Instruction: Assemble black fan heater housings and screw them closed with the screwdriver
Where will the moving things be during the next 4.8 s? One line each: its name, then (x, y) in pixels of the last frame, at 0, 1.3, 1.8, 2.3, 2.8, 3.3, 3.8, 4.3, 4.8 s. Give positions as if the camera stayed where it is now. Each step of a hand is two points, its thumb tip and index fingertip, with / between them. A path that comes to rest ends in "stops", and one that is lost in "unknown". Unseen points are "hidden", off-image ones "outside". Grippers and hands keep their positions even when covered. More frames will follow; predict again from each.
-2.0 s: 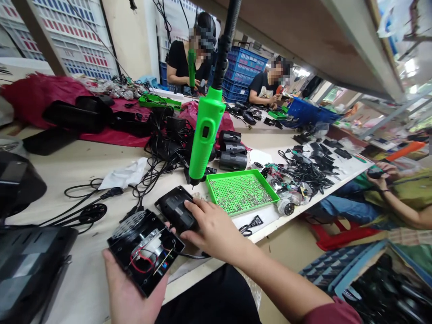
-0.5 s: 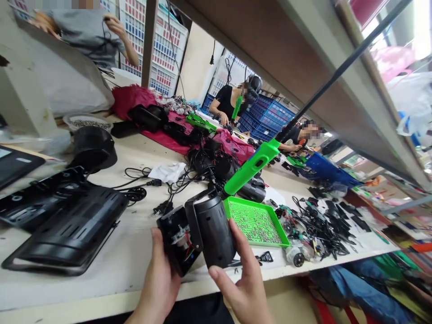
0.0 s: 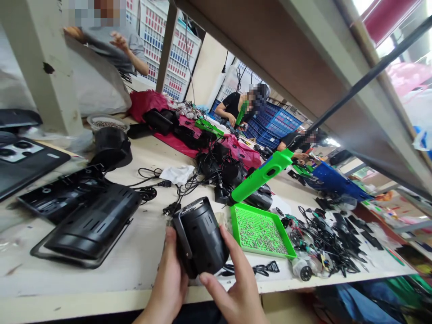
black heater housing half with motor, wiring and cord: (182, 248) (180, 247) (180, 241) (179, 234) (183, 243) (165, 250) (194, 239) (198, 238) (198, 243)
black curved vented housing cover: (204, 237) (197, 240) (198, 237) (198, 234) (200, 236) (188, 247) (211, 242) (216, 237) (214, 240)
right hand: (204, 272)/(223, 230) (195, 271)/(216, 232) unknown

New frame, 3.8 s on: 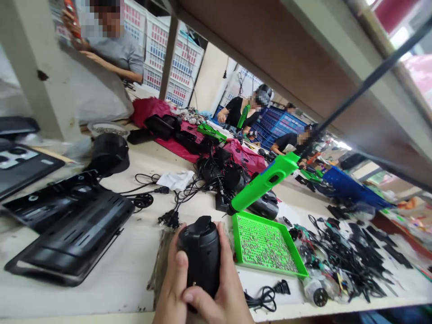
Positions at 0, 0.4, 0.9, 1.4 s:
left hand: (183, 246)/(185, 227) (191, 247)/(187, 228) (185, 241)/(186, 227) (214, 245)/(184, 218)
right hand: (183, 289)/(219, 228) (198, 290)/(217, 222) (195, 293)/(222, 221) (197, 301)/(228, 224)

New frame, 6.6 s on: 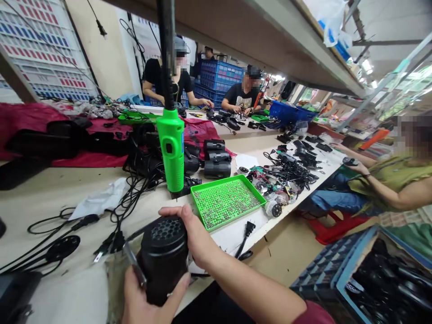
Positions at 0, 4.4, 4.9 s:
right hand: (187, 207)/(159, 216) (169, 218)/(146, 224) (152, 241)/(149, 215)

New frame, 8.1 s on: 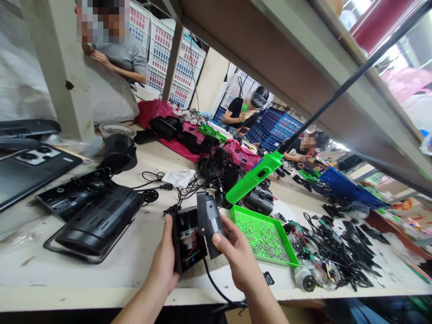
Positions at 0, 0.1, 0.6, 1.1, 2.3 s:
black heater housing half with motor, wiring and cord: (187, 239) (185, 239) (179, 243) (183, 246) (181, 248)
black curved vented housing cover: (211, 223) (215, 217) (215, 212) (170, 170) (177, 172)
left hand: (173, 217)/(190, 215) (171, 218)/(192, 217) (165, 224)/(185, 216) (171, 228)/(175, 225) (165, 221)/(180, 218)
right hand: (214, 232)/(215, 212) (220, 225)/(216, 211) (221, 219)/(216, 208) (168, 176)/(180, 167) (194, 212)/(193, 215)

